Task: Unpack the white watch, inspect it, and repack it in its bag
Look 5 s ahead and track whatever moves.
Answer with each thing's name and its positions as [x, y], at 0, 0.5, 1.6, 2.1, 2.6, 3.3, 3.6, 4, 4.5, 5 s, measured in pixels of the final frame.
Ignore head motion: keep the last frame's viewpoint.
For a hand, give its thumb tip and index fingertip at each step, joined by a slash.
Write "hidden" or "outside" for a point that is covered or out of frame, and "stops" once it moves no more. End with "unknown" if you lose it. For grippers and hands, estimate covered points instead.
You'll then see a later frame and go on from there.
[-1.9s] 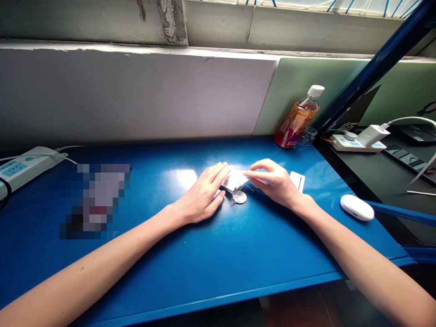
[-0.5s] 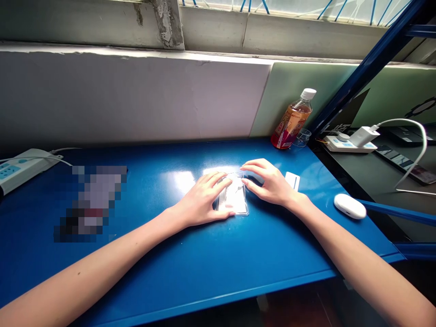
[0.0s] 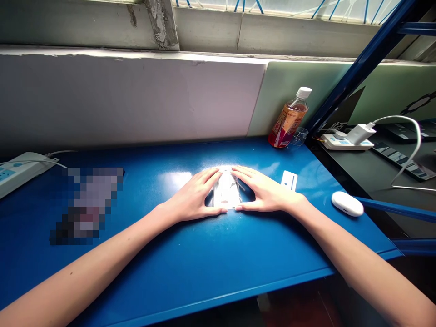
left hand: [225, 212]/[224, 173] [222, 211]/[224, 175] [225, 212]/[220, 173] [225, 209]/[221, 175] [221, 202]/[222, 174] [219, 199]/[223, 177] [218, 200]/[218, 175] [220, 201]/[222, 177] [213, 206]/[211, 177] [212, 209]/[211, 177]
right hand: [237, 211]/[229, 173] [236, 211]/[228, 172] [237, 208]/[231, 170] [236, 202]/[230, 170] [236, 193]/[231, 174] [238, 197]/[232, 175] [237, 197]/[231, 170] [237, 199]/[229, 175] [240, 200]/[232, 172] [240, 203]/[234, 175]

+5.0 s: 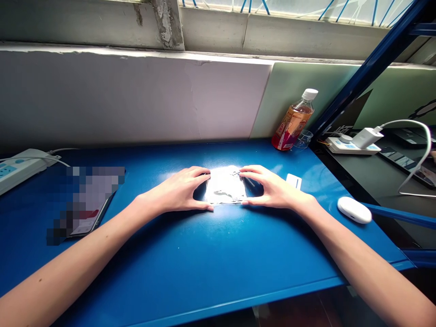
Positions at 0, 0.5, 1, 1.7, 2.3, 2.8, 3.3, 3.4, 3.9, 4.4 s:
left hand: [214, 211]/[213, 178] [213, 210]/[216, 176] [216, 209]/[215, 180] [219, 212]/[224, 180] [217, 184]/[224, 186] [221, 203]/[224, 173] [222, 209]/[221, 176] [221, 209]/[220, 176] [220, 210]/[220, 176] [220, 209]/[217, 174]
right hand: [243, 206]/[237, 177] [244, 207]/[236, 172] [244, 208]/[236, 175] [247, 212]/[238, 171] [245, 190]/[236, 183] [244, 180]/[239, 173] [245, 203]/[238, 174] [245, 205]/[238, 174] stops

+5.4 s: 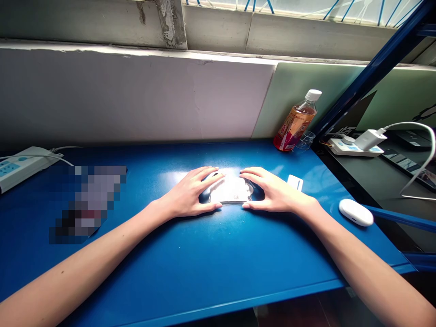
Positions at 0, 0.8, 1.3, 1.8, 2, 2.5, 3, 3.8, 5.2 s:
right hand: [244, 208]/[239, 176] [243, 207]/[239, 178] [243, 211]/[237, 180] [242, 194]/[239, 172] [239, 201]/[235, 180] [248, 192]/[237, 187] [247, 192]/[239, 189] [248, 184]/[245, 186] [256, 187]/[252, 184]

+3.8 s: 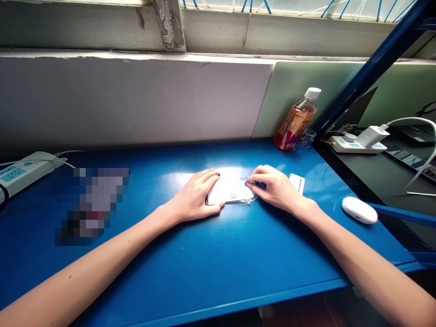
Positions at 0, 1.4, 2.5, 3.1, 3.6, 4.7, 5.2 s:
white wristwatch: [242, 188] [249, 186] [251, 186] [258, 165] [255, 164] [244, 146] [232, 165]
left hand: [222, 204]/[221, 180] [225, 204]/[223, 178] [225, 204]/[225, 179] [225, 205]/[225, 177] [226, 192]/[220, 153] [239, 182]/[244, 194] [244, 188]/[254, 201]
right hand: [249, 184]/[246, 185] [257, 187]/[253, 183] [247, 195]/[242, 184] [262, 169]/[256, 163] [258, 171]/[252, 160] [237, 140]/[223, 144] [236, 154]/[213, 158]

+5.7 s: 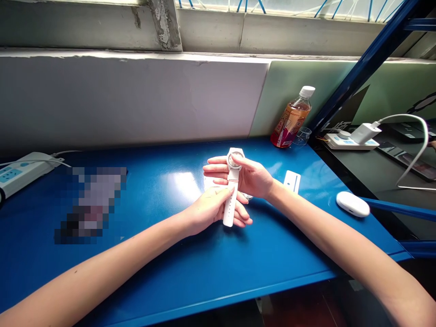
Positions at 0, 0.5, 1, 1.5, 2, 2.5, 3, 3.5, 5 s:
white wristwatch: [235, 164] [233, 165] [225, 154] [226, 161] [228, 163] [230, 161] [230, 161] [230, 161] [235, 160]
left hand: [240, 183]/[248, 202] [242, 187]/[252, 201] [237, 175]/[248, 190] [238, 180]/[250, 195] [240, 183]/[250, 198] [242, 181]/[251, 198] [238, 183]/[250, 198] [240, 184]/[249, 198] [244, 196]/[254, 196]
right hand: [229, 155]/[211, 163] [234, 149]/[209, 162] [227, 135]/[201, 149] [229, 141]/[202, 158] [230, 145]/[204, 160] [231, 149]/[207, 157] [231, 149]/[207, 156] [232, 149]/[209, 155] [223, 165]/[211, 152]

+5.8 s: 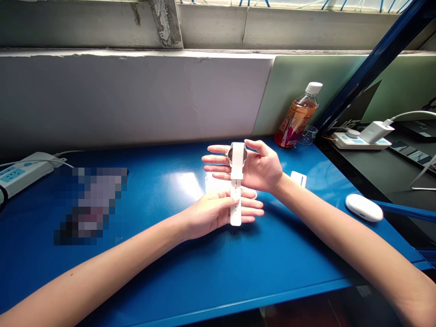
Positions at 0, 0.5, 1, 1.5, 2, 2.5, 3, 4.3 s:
white wristwatch: [237, 160] [236, 158] [251, 144] [232, 170] [237, 177] [238, 174] [238, 180] [246, 184]
left hand: [245, 197]/[258, 198] [244, 195]/[256, 197] [224, 168]/[241, 171] [245, 184]/[249, 190] [250, 191]/[254, 198] [248, 185]/[254, 193] [224, 188]/[232, 185] [230, 197]/[228, 177]
right hand: [243, 140]/[212, 150] [243, 147]/[216, 149] [254, 124]/[247, 125] [225, 160]/[212, 163] [243, 127]/[207, 155] [238, 126]/[207, 156] [239, 184]/[232, 177] [253, 178]/[248, 172]

